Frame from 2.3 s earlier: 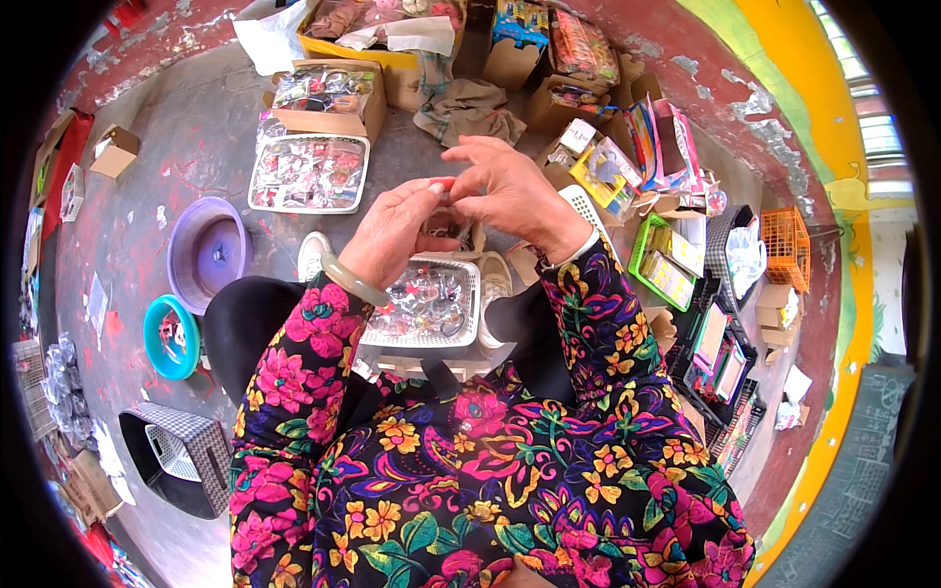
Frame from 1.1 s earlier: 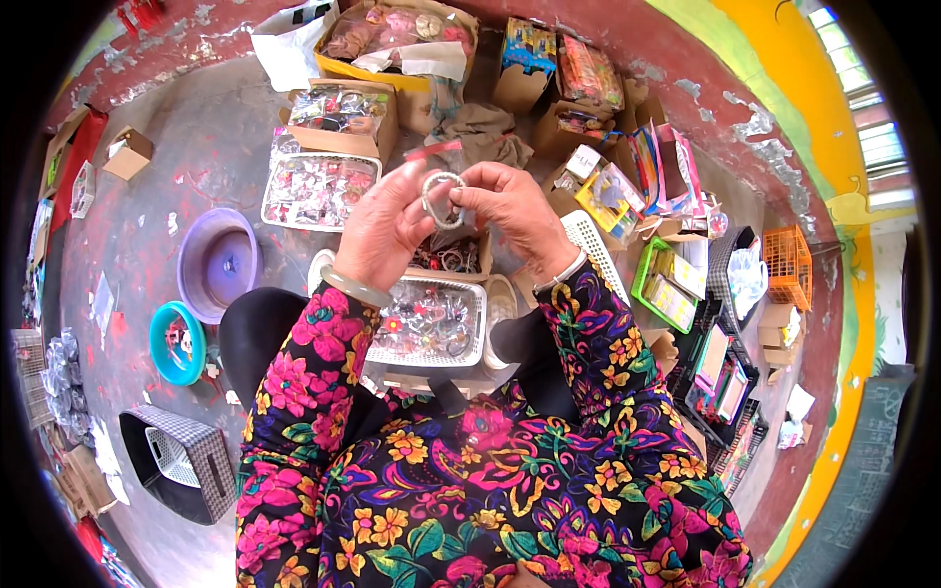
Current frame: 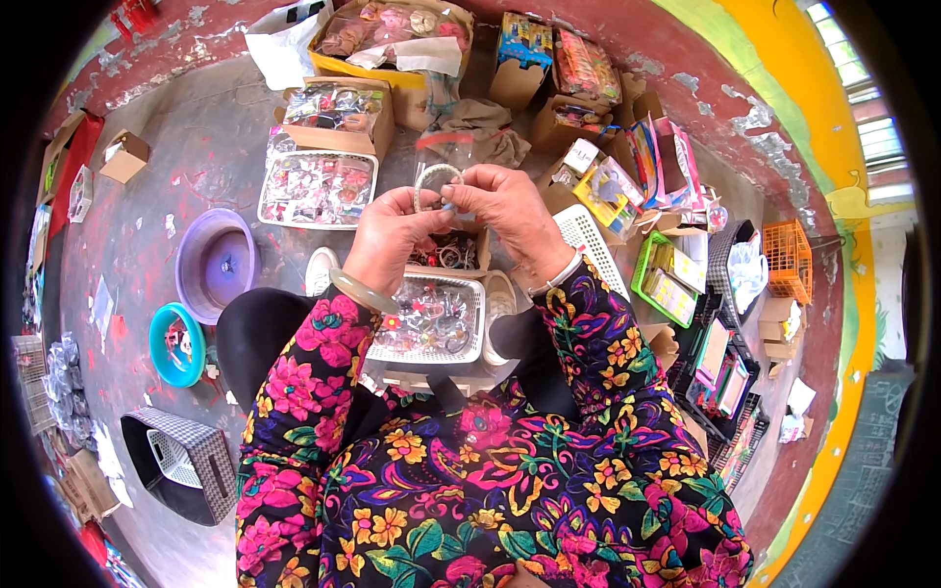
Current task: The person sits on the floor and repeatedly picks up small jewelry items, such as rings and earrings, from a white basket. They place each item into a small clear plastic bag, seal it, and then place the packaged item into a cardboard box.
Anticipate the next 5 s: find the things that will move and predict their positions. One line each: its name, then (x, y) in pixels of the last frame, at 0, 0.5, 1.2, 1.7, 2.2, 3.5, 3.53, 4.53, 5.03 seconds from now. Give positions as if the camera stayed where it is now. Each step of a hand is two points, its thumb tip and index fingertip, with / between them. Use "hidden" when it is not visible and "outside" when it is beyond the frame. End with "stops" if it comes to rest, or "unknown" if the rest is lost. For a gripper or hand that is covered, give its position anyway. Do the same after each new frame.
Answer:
clear bag with pale green bracelet: (440, 184) (454, 189) (448, 209) (416, 185) (408, 183) (438, 213) (437, 213) (443, 251) (445, 254)
left hand: (441, 209)/(442, 200) (446, 209)/(451, 200) (416, 186)/(436, 182) (377, 170)/(397, 162) (370, 169)/(388, 160) (422, 190)/(438, 185) (422, 190)/(438, 185) (444, 228)/(446, 227) (440, 229)/(444, 226)
right hand: (450, 187)/(452, 192) (467, 171)/(459, 175) (462, 172)/(459, 185) (457, 188)/(453, 192) (455, 186)/(453, 201) (463, 183)/(460, 186) (464, 183)/(462, 184) (447, 223)/(453, 221) (449, 225)/(453, 219)

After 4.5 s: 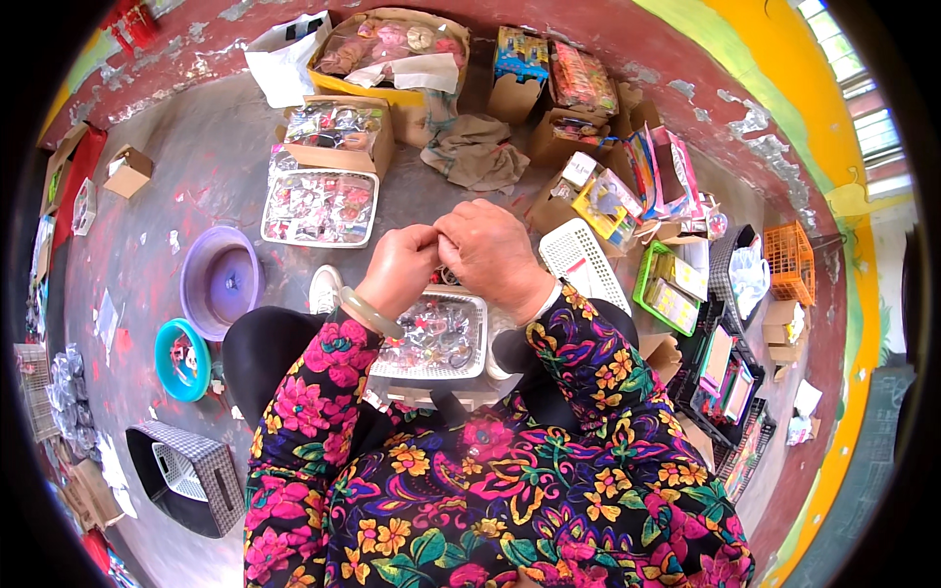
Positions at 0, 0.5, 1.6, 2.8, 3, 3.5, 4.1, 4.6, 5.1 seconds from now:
clear bag with pale green bracelet: (441, 269) (444, 271) (466, 273) (451, 239) (444, 237) (449, 244) (450, 249) stops
thin red peel-off strip: hidden hidden hidden (460, 215) (467, 207) (596, 230) (621, 389) (602, 404) hidden
left hand: (443, 246)/(445, 244) (439, 247)/(443, 244) (461, 245)/(470, 239) (448, 222)/(462, 218) (439, 215)/(456, 213) (436, 211)/(455, 211) (438, 214)/(453, 214) stops
right hand: (445, 242)/(451, 240) (447, 243)/(450, 238) (473, 240)/(475, 236) (474, 210)/(467, 209) (486, 199)/(479, 198) (620, 230)/(616, 226) (632, 389)/(627, 389) (607, 407)/(610, 404) (608, 412)/(608, 408)

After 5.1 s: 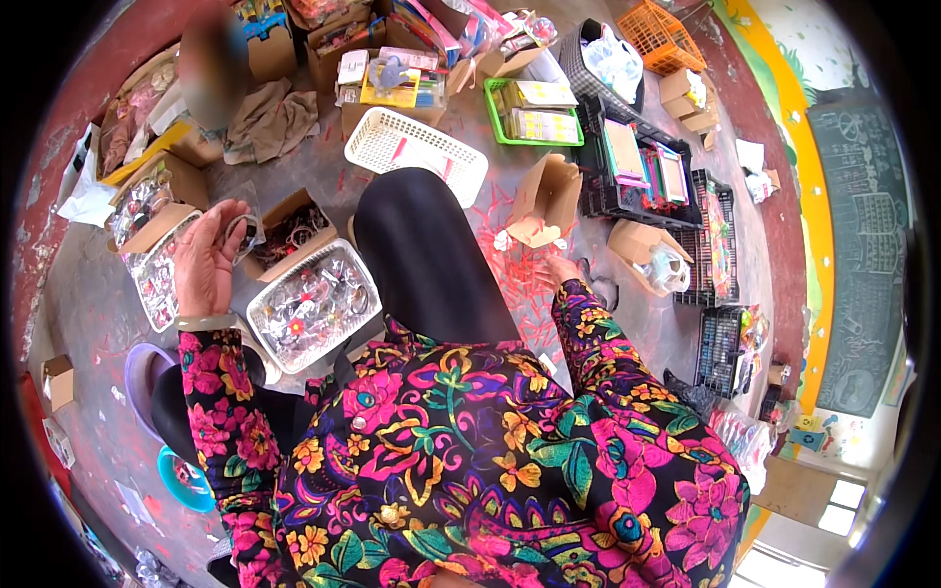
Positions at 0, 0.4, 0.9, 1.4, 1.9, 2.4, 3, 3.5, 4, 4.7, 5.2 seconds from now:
clear bag with pale green bracelet: (244, 234) (247, 235) (251, 235) (223, 231) (203, 234) (210, 236) stops
left hand: (209, 214)/(226, 204) (215, 214)/(231, 203) (221, 211)/(238, 203) (185, 216)/(204, 202) (165, 231)/(185, 212) (165, 229)/(186, 208) (188, 224)/(195, 213) (179, 229)/(192, 214) (175, 234)/(190, 219) (180, 233)/(186, 226) (185, 229)/(196, 222)
right hand: (544, 258)/(544, 254) (535, 262)/(535, 257) (550, 240)/(544, 244) (238, 183)/(234, 165) (202, 185)/(202, 195) (204, 196)/(202, 195) (211, 188)/(209, 188) (217, 191)/(207, 186) (221, 184)/(208, 192) (205, 175)/(195, 180) (205, 201)/(204, 207)

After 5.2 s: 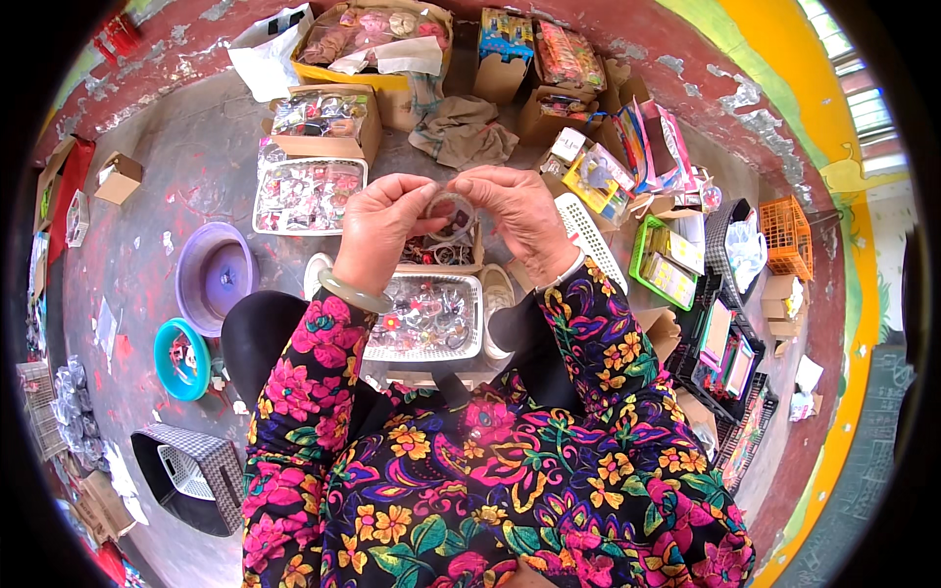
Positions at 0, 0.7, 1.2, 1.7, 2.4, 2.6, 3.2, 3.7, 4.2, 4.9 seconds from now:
clear bag with pale green bracelet: (450, 216) (445, 217) (454, 230) (454, 215) (445, 215) (442, 212) (426, 184) (444, 160) (427, 170) (439, 191)
left hand: (426, 186)/(436, 189) (444, 219)/(444, 193) (430, 221)/(433, 215) (437, 194)/(448, 193) (425, 190)/(437, 196) (423, 185)/(435, 194) (393, 173)/(408, 174) (396, 170)/(415, 169) (406, 184)/(419, 174) (406, 180)/(424, 176)
right hand: (467, 184)/(455, 185) (461, 207)/(462, 204) (471, 215)/(470, 212) (478, 178)/(473, 186) (466, 191)/(459, 191) (469, 187)/(459, 189) (449, 195)/(444, 194) (475, 184)/(474, 162) (484, 164)/(471, 158) (464, 188)/(459, 184)

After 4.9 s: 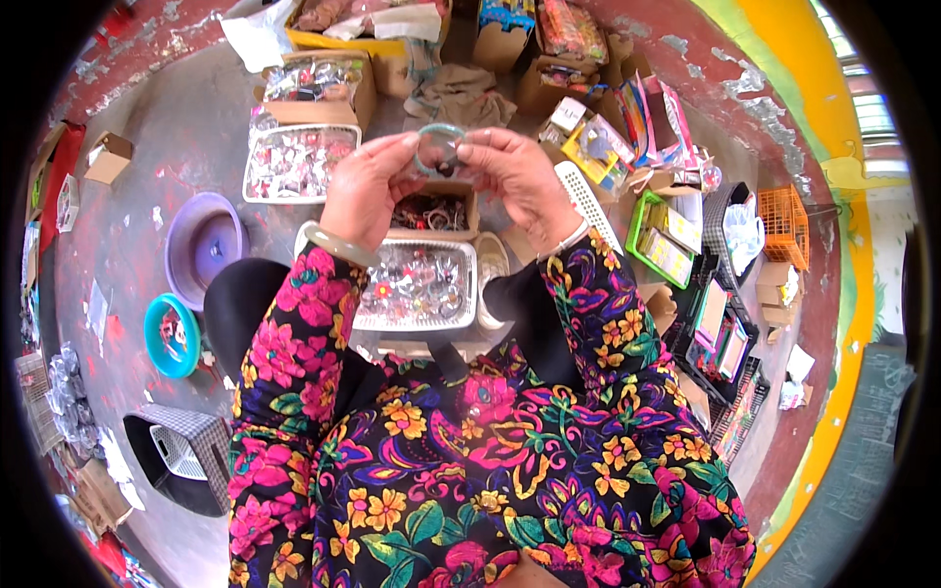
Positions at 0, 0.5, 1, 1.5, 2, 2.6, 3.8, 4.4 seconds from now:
clear bag with pale green bracelet: (438, 151) (449, 177) (437, 268) hidden hidden hidden hidden hidden
stack of clear bags with red strips: hidden hidden hidden hidden (599, 254) (579, 251) (411, 126) (436, 138)
left hand: (404, 140)/(423, 136) (327, 120)/(347, 115) (304, 142)/(326, 135) (320, 127)/(341, 121) (256, 104)/(279, 90) (337, 119)/(359, 115) (373, 114)/(403, 104) (438, 142)/(450, 130)
right hand: (465, 149)/(460, 145) (470, 180)/(466, 176) (447, 268)/(452, 272) (428, 217)/(426, 219) (647, 206)/(640, 211) (585, 237)/(586, 241) (469, 128)/(450, 143) (457, 126)/(443, 134)

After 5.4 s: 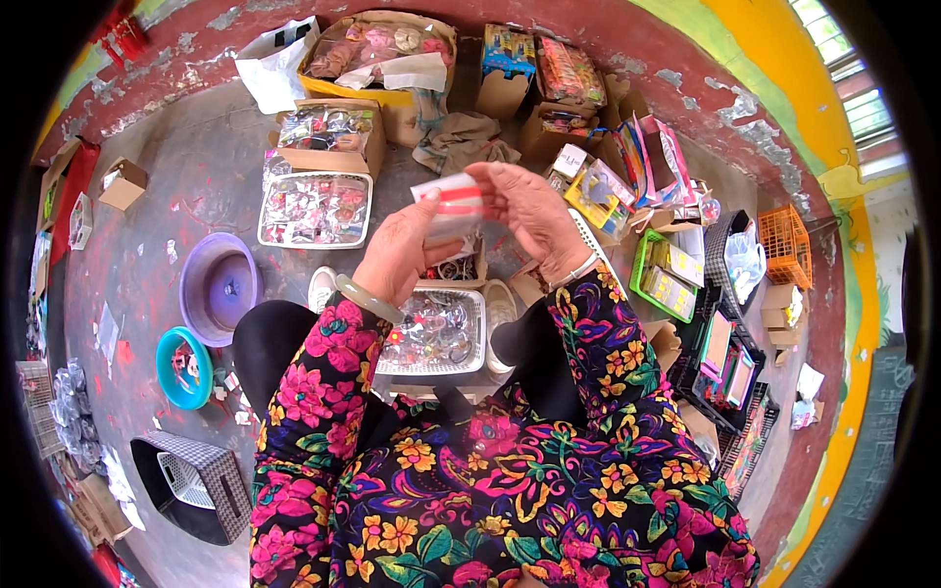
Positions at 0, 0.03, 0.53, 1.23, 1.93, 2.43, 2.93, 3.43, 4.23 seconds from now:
stack of clear bags with red strips: (448, 209) (446, 206) (437, 201) (443, 211) (448, 214) (439, 215) (456, 229) stops
left hand: (431, 194)/(455, 198) (426, 193)/(450, 196) (413, 186)/(437, 183) (417, 192)/(450, 189) (426, 197)/(458, 201) (416, 191)/(444, 188) (445, 215)/(470, 220) (444, 219)/(466, 226) (451, 220)/(467, 224)
right hand: (493, 168)/(473, 179) (498, 164)/(478, 174) (477, 191)/(485, 170) (465, 206)/(464, 207) (462, 227)/(456, 219) (475, 234)/(461, 224) (466, 228)/(464, 217) (475, 220)/(469, 221) (484, 198)/(475, 203)

